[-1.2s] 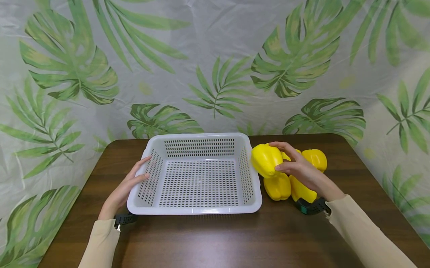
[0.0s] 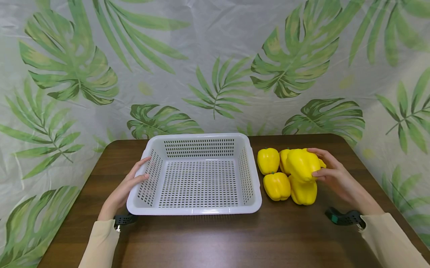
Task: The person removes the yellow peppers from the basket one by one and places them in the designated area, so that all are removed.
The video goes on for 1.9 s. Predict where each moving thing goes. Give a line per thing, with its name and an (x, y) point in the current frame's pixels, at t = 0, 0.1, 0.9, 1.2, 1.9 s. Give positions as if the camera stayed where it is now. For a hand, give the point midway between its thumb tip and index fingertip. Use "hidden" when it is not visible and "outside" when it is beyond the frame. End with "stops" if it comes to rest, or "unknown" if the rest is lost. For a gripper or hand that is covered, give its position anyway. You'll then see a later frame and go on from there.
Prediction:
yellow bell pepper: (303, 165) (308, 165) (328, 172) (331, 179) (329, 186)
right hand: (311, 159) (315, 160) (337, 165) (338, 170) (334, 177)

